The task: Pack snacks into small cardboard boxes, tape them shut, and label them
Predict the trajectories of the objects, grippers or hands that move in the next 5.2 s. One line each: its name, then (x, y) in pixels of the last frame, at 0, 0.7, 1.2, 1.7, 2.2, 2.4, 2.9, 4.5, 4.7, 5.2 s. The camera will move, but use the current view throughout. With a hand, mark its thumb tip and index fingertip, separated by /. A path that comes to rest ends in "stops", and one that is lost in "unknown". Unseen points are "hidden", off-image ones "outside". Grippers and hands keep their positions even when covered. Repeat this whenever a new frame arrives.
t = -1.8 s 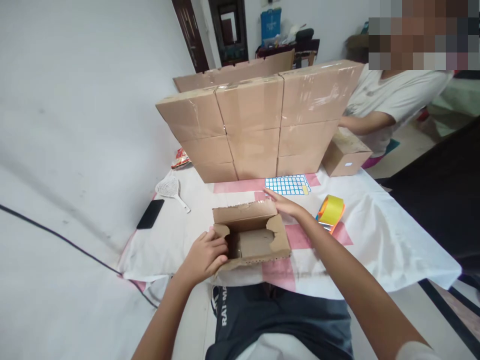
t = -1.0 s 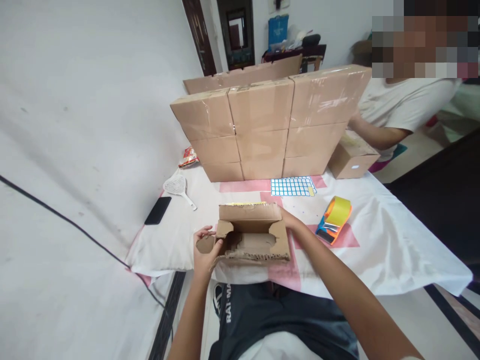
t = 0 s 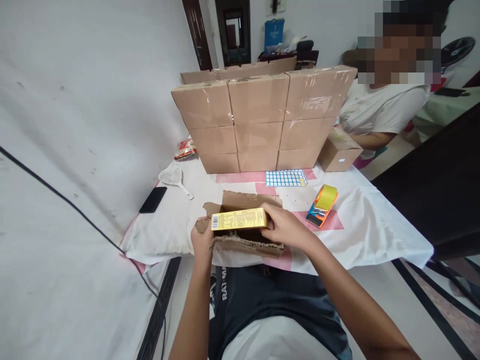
small cardboard box with torn corrugated flaps: (246, 228) (250, 228) (252, 223) (253, 221) (257, 218) (255, 218) (255, 208) (251, 211) stops
yellow snack box: (239, 219) (242, 228) (251, 221) (251, 221) hidden hidden hidden hidden hidden hidden
orange and blue tape dispenser with yellow roll: (322, 206) (322, 206) (322, 206) (322, 206) (322, 206) (322, 206) (320, 206) (338, 281) (324, 231) (326, 204)
strip of clear tape: hidden hidden hidden hidden hidden hidden hidden (242, 235) (244, 234) (246, 224)
left hand: (215, 218)/(211, 220) (212, 221)/(213, 215) (227, 265)/(222, 221) (219, 238)/(218, 223) (244, 228)/(250, 216) (253, 232)/(258, 218) (254, 217)/(254, 202) (249, 237)/(249, 241) (243, 234)/(242, 233) (246, 226)/(244, 223)
right hand: (266, 230)/(263, 221) (257, 231)/(253, 220) (291, 205)/(282, 196) (285, 207)/(279, 204) (283, 207)/(283, 197) (318, 209)/(327, 200) (320, 198)/(320, 195) (386, 245)/(358, 274) (357, 220)/(335, 224) (333, 207)/(346, 203)

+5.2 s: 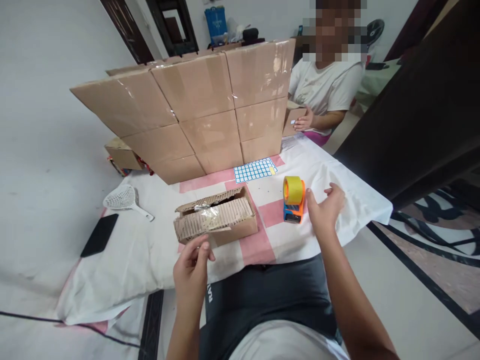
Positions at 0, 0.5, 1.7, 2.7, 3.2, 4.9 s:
blue and white label sheet: (255, 170) (255, 170) (255, 170) (248, 171) (250, 171) (236, 175)
strip of clear tape: (210, 238) (216, 237) (216, 206) stops
left hand: (208, 241)/(209, 237) (213, 243)/(199, 227) (225, 235)/(227, 228) (218, 222)/(208, 203) (217, 225)/(208, 211) (224, 229)/(222, 218)
right hand: (301, 191)/(313, 183) (231, 228)/(233, 234) (255, 168)/(268, 160) (258, 169)/(267, 161) (257, 172)/(265, 165) (251, 157)/(252, 158)

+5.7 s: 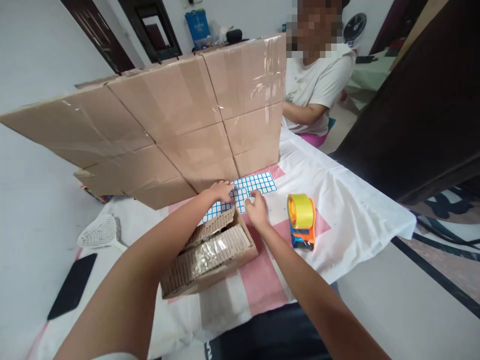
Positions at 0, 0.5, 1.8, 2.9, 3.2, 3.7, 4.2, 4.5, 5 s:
small label sticker: hidden hidden (240, 212) (215, 263) (228, 258) (245, 235) (235, 244) stops
yellow label backing strip: hidden hidden (244, 230) (257, 180) stops
left hand: (235, 204)/(237, 190) (234, 184)/(230, 187) (244, 255)/(253, 257) (210, 266)/(200, 259) (229, 265)/(222, 257) (213, 266)/(209, 233) (210, 272)/(208, 239) stops
right hand: (248, 199)/(249, 192) (247, 192)/(248, 196) (271, 258)/(257, 263) (251, 193)/(246, 189) (238, 264)/(239, 266) (253, 233)/(253, 237) (240, 242)/(241, 245) (241, 243)/(238, 237) (241, 276)/(238, 241)

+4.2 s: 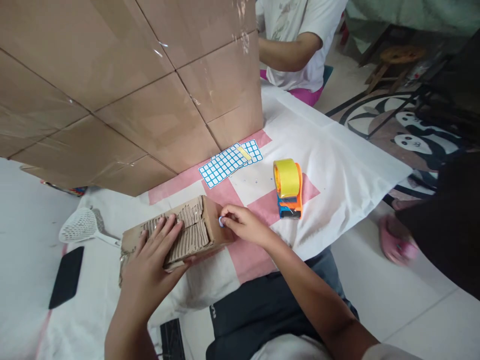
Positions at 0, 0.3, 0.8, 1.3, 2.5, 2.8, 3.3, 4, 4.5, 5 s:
small cardboard box with torn corrugated flaps: (179, 238) (177, 238) (174, 240) (151, 266) hidden (51, 172) stops
small cardboard box with glossy taped flaps: (40, 172) (40, 172) (40, 172) (40, 172) (40, 172) (14, 165) (19, 164) hidden outside outside
white and red snack bag: hidden hidden hidden hidden hidden (39, 179) (38, 176) (69, 198) (112, 228) (148, 210)
small label sticker: (221, 221) (220, 219) (218, 221) hidden hidden (106, 166) (106, 166) hidden hidden hidden
left hand: (189, 254)/(182, 222) (190, 252)/(182, 221) (189, 255)/(180, 225) (171, 276)/(164, 257) unknown
right hand: (220, 220)/(223, 223) (223, 221)/(219, 215) (225, 253)/(218, 220) (201, 287)/(191, 203) (116, 154)/(93, 126) (41, 200)/(27, 169) (45, 175)/(47, 175) outside outside/(68, 338) outside

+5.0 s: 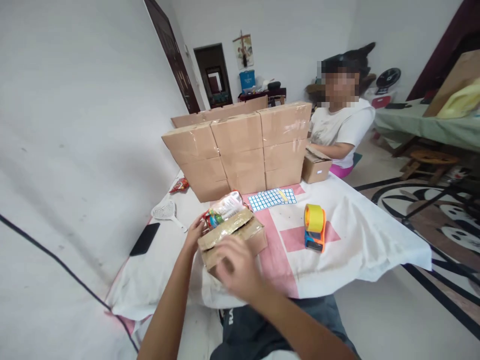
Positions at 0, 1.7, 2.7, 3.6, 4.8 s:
small cardboard box with glossy taped flaps: (233, 240) (237, 248) (242, 258) (243, 245) (243, 246)
white and red snack bag: (223, 209) hidden (247, 243) (249, 239) hidden
right hand: (216, 261)/(212, 258) (257, 278)/(247, 276) (258, 280)/(250, 280) (258, 270)/(250, 271) (303, 230)/(312, 219)

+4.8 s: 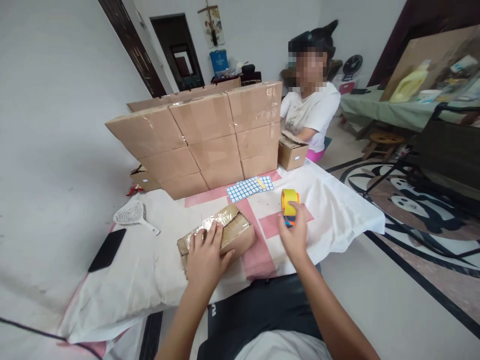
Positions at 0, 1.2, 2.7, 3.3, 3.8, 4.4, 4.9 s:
orange and blue tape dispenser with yellow roll: (289, 207) (287, 225) (294, 224) (267, 285) (268, 252) (265, 251) (275, 245)
left hand: (228, 247)/(223, 224) (227, 241)/(229, 226) (282, 278)/(281, 290) (256, 311)/(255, 318) (261, 327)/(262, 324) (252, 328)/(253, 318) (255, 340)/(258, 329)
right hand: (279, 214)/(286, 203) (292, 221)/(288, 214) (316, 207)/(304, 209) (291, 240)/(285, 268) (291, 224)/(271, 230) (270, 251)/(262, 235) (284, 235)/(275, 231)

